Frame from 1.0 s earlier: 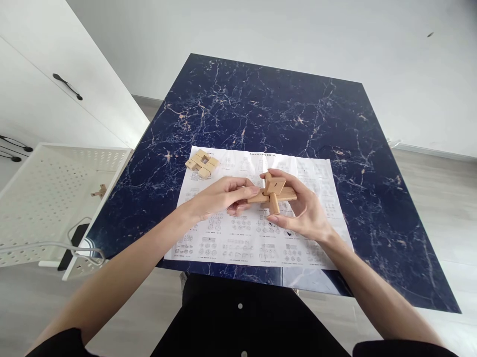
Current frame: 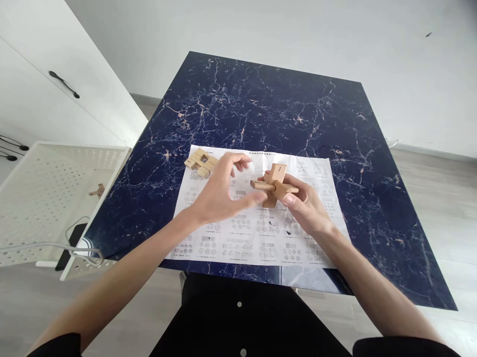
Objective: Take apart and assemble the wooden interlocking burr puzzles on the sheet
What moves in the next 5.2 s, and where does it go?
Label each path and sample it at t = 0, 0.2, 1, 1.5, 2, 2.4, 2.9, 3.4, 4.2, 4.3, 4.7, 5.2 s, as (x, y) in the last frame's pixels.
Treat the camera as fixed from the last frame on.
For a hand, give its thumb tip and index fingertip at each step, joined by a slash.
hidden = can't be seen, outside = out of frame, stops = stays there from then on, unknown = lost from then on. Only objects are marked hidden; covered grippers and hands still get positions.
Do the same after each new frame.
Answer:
flat brown notched puzzle slat marked 1: (275, 183) (266, 193) (263, 197) (265, 194) (266, 191) (268, 190) (268, 190) (290, 192) (276, 180) stops
flat brown slotted puzzle slat marked 2: (281, 191) (274, 198) (271, 202) (274, 197) (273, 196) (275, 194) (276, 195) (272, 189) (270, 183) (272, 187) (276, 188) (283, 184)
flat brown notched puzzle slat marked 3: (266, 186) (259, 196) (257, 200) (260, 194) (260, 193) (259, 191) (259, 192) (256, 188) (252, 183) (253, 187) (256, 190) (259, 187)
left hand: (269, 196)/(253, 164) (270, 227)/(276, 169) (268, 222)/(273, 178) (271, 227)/(269, 169) (256, 194)/(259, 196) (255, 192)/(257, 193) (260, 197)/(256, 196) (258, 194)/(249, 191) (257, 187)/(250, 187) (258, 191)/(253, 190) (258, 194)/(254, 191) (260, 189)/(253, 188)
right hand: (279, 198)/(264, 178) (274, 203)/(255, 187) (272, 207)/(253, 194) (272, 201)/(254, 186) (273, 197)/(257, 184) (276, 197)/(258, 182) (255, 221)/(280, 161) (276, 220)/(311, 161) (268, 200)/(273, 173) (264, 202)/(267, 188) (265, 201)/(269, 197) (271, 197)/(275, 200)

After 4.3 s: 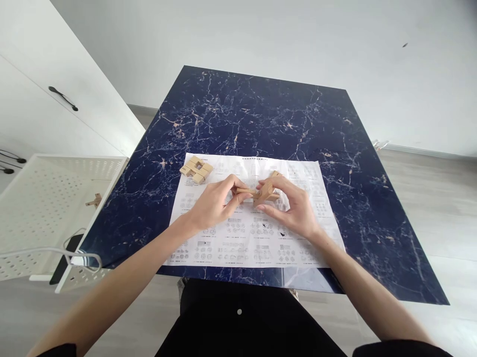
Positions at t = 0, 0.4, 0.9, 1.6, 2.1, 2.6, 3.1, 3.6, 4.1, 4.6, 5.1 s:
flat brown slotted puzzle slat marked 2: (263, 191) (267, 192) (273, 188) (278, 194) (299, 216) (312, 268) (315, 278) (325, 216) (292, 190) (283, 190) (282, 191)
flat brown notched puzzle slat marked 3: (246, 191) (249, 194) (251, 192) (252, 195) (262, 212) (269, 240) (272, 242) (249, 196) (258, 179) (263, 184) (264, 190)
left hand: (250, 196)/(246, 194) (251, 198)/(247, 196) (252, 194)/(246, 193) (253, 197)/(248, 198) (258, 210)/(251, 210) (264, 227)/(255, 231) (261, 231)/(253, 233) (241, 194)/(230, 199) (257, 179)/(245, 189) (277, 201)/(271, 172) (285, 209)/(281, 177)
right hand: (257, 206)/(259, 192) (257, 204)/(262, 201) (263, 201)/(267, 203) (263, 208)/(272, 201) (274, 224)/(286, 217) (297, 266)/(288, 237) (300, 256)/(286, 245) (315, 194)/(299, 208) (285, 182)/(288, 181) (278, 179)/(273, 171) (282, 179)/(278, 172)

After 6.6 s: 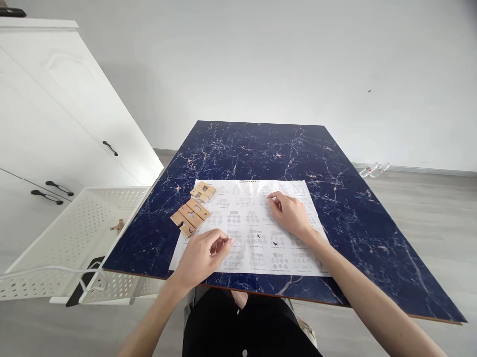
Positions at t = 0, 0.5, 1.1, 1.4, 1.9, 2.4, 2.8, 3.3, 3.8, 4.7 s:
pale notched wooden block marked 1: (200, 196) (200, 196) (200, 196) (200, 196) (200, 196) (200, 196) (206, 194) (204, 194) (249, 208) (247, 203)
pale notched wooden block marked 2: (207, 187) (207, 187) (207, 187) (207, 187) (207, 187) (207, 187) (211, 188) (209, 188) (260, 206) (262, 207)
pale notched wooden block marked 3: (203, 192) (203, 192) (203, 192) (203, 192) (203, 192) (203, 192) (208, 191) (207, 190) (255, 207) (255, 205)
left hand: (231, 242)/(224, 252) (223, 239)/(214, 254) (223, 239)/(213, 253) (223, 237)/(212, 253) (219, 236)/(212, 252) (210, 192)/(199, 178) (218, 192)/(206, 177) (214, 190)/(203, 179) (269, 221)/(267, 194) (252, 218)/(251, 196)
right hand: (272, 201)/(268, 200) (269, 202)/(266, 204) (269, 202)/(266, 204) (268, 201)/(265, 204) (267, 201)/(265, 204) (267, 201)/(264, 205) (266, 201)/(264, 204) (266, 201)/(264, 204) (268, 195)/(266, 200) (260, 220)/(257, 201)

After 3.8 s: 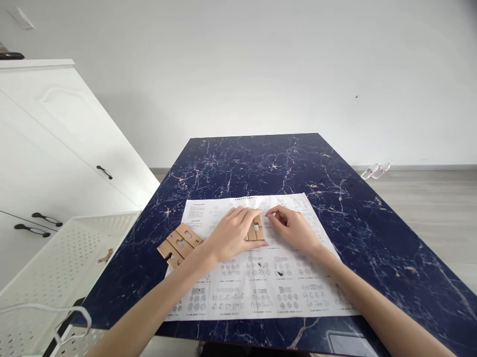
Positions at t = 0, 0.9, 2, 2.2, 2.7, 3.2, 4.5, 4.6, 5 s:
pale notched wooden block marked 1: (247, 234) (245, 227) (247, 209) (251, 216) (255, 219) (253, 224) (253, 218) (253, 216) (255, 220)
pale notched wooden block marked 2: (259, 230) (263, 230) (264, 214) (261, 219) (263, 214) (258, 215) (268, 217) (267, 220) (260, 226)
left hand: (271, 247)/(266, 214) (252, 244)/(249, 217) (251, 219)/(253, 218) (255, 224)/(252, 216) (250, 220)/(244, 221) (258, 224)/(261, 235) (259, 228)/(256, 209) (260, 231)/(254, 206) (262, 239)/(259, 210)
right hand: (268, 215)/(267, 220) (261, 245)/(257, 221) (265, 218)/(256, 219) (262, 228)/(254, 231) (263, 220)/(254, 223) (259, 224)/(250, 218) (260, 221)/(263, 220) (260, 223)/(268, 224) (257, 231)/(266, 231)

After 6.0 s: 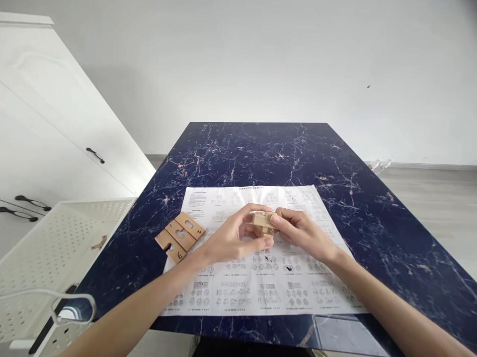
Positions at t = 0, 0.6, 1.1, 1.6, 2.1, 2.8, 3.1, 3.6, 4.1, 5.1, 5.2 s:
pale notched wooden block marked 1: (267, 231) (269, 233) (269, 234) (268, 227) (245, 198) (251, 202) (253, 204) (253, 204) (257, 208) (263, 219) (264, 220)
pale notched wooden block marked 2: (264, 220) (264, 222) (264, 221) (266, 215) (242, 193) (249, 196) (251, 198) (251, 197) (255, 198) (260, 210) (261, 211)
pale notched wooden block marked 3: hidden hidden hidden hidden (261, 226) (275, 206) (287, 210) (286, 212) (271, 213) stops
left hand: (275, 243)/(277, 216) (278, 246)/(278, 219) (278, 246)/(278, 222) (277, 240)/(272, 212) (258, 206)/(247, 189) (264, 216)/(251, 190) (265, 216)/(253, 192) (266, 216)/(254, 192) (269, 222)/(256, 190) (273, 235)/(268, 201) (274, 237)/(269, 203)
right hand: (269, 216)/(282, 234) (267, 216)/(279, 239) (267, 217)/(278, 240) (277, 204)/(283, 235) (261, 237)/(268, 224) (282, 203)/(275, 212) (289, 194)/(287, 219) (279, 217)/(268, 198) (275, 209)/(265, 215) (273, 221)/(276, 216) (272, 222)/(274, 218)

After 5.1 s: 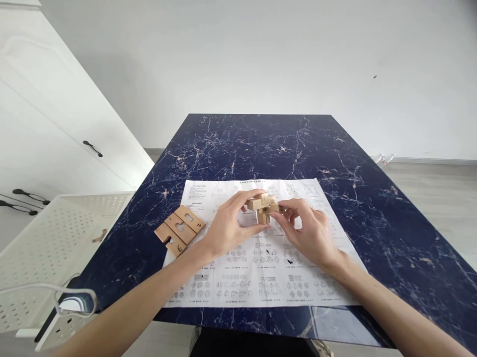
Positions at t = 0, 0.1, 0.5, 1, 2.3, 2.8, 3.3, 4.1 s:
flat brown notched puzzle slat marked 1: (180, 228) (180, 228) (180, 228) (180, 228) (180, 228) (183, 233) (182, 231) (232, 217)
flat brown slotted puzzle slat marked 2: (190, 219) (190, 219) (190, 219) (190, 219) (190, 219) (191, 221) (192, 221) (238, 212)
flat brown notched puzzle slat marked 3: (170, 239) (170, 239) (170, 239) (170, 239) (170, 239) (178, 247) (178, 243) (228, 227)
pale notched wooden block marked 1: (263, 212) (264, 213) (267, 215) (269, 218) (323, 190) stops
pale notched wooden block marked 2: (260, 202) (261, 203) (261, 205) (270, 212) (329, 191) stops
pale notched wooden block marked 3: (274, 207) (275, 207) (276, 208) (258, 211) (318, 189) stops
left hand: (274, 227)/(268, 193) (274, 229)/(269, 195) (277, 233)/(270, 194) (276, 244)/(274, 196) (267, 213)/(264, 205) (203, 241)/(179, 210) (202, 231)/(177, 209) (248, 227)/(233, 191)
right hand: (274, 213)/(276, 209) (273, 215)/(275, 210) (282, 210)/(279, 201) (280, 211)/(285, 229) (281, 193)/(281, 203) (265, 209)/(272, 224) (266, 214)/(272, 226) (273, 202)/(278, 216)

